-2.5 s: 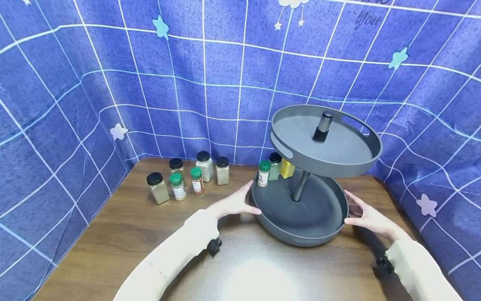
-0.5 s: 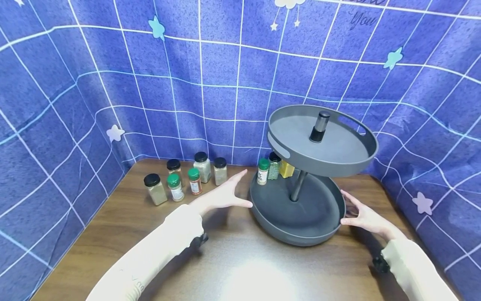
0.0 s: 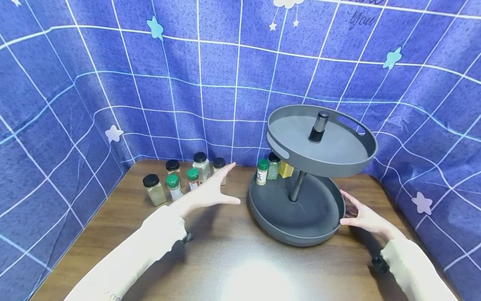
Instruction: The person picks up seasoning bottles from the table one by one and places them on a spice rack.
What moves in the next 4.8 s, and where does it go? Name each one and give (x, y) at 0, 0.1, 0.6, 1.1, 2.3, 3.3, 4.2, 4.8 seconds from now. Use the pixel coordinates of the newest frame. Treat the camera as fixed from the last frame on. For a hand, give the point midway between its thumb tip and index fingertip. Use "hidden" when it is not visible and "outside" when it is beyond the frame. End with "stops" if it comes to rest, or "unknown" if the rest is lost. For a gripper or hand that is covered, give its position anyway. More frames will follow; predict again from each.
black-lidded jar of tan seasoning: (155, 190) (155, 190) (155, 190) (155, 190) (155, 190) (157, 189) (154, 183) (152, 171)
left hand: (232, 181) (228, 180) (200, 172) (167, 170) (145, 179) (149, 184) (145, 176) (143, 163)

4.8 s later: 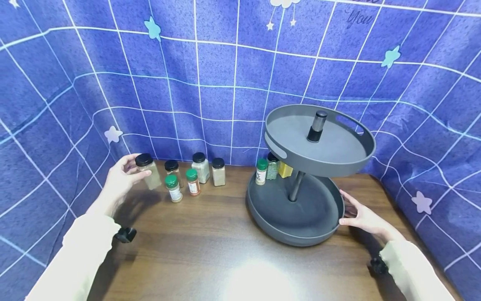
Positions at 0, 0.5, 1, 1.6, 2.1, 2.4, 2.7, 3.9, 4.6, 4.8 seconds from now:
black-lidded jar of tan seasoning: (149, 171) (156, 161) (171, 153) (194, 146) (215, 148) (224, 150) (233, 155) (256, 171) (258, 178) (258, 179)
left hand: (142, 164) (148, 153) (164, 143) (188, 136) (209, 138) (219, 140) (229, 145) (252, 162) (255, 170) (255, 172)

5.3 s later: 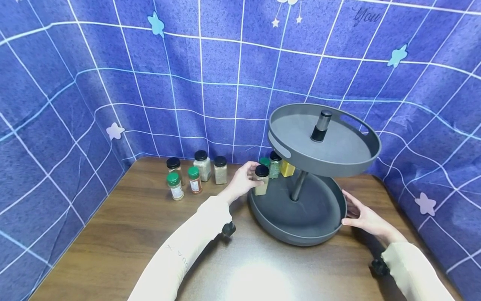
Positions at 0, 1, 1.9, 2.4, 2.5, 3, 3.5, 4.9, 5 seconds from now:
left hand: (257, 174) (255, 170) (246, 161) (230, 159) (227, 159) (211, 160) (189, 164) (168, 176) (167, 177)

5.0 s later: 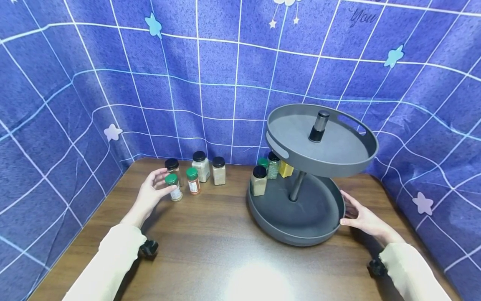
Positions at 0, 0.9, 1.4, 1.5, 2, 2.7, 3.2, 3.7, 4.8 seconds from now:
green-capped bottle with white label: (174, 187) (174, 187) (174, 186) (174, 186) (173, 185) (171, 185) (172, 184) (181, 182) (208, 171)
left hand: (165, 178) (167, 182) (168, 182) (168, 181) (167, 180) (168, 176) (174, 175) (184, 171) (207, 161)

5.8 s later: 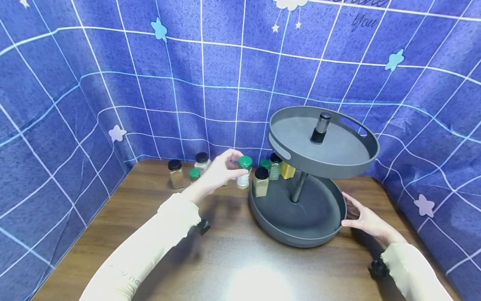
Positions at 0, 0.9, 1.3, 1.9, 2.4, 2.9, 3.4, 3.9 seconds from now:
green-capped bottle with white label: (244, 172) (260, 184) (261, 189) (260, 193) stops
left hand: (240, 165) (256, 177) (257, 183) (257, 188) (255, 190) (254, 189) (252, 183) (245, 175)

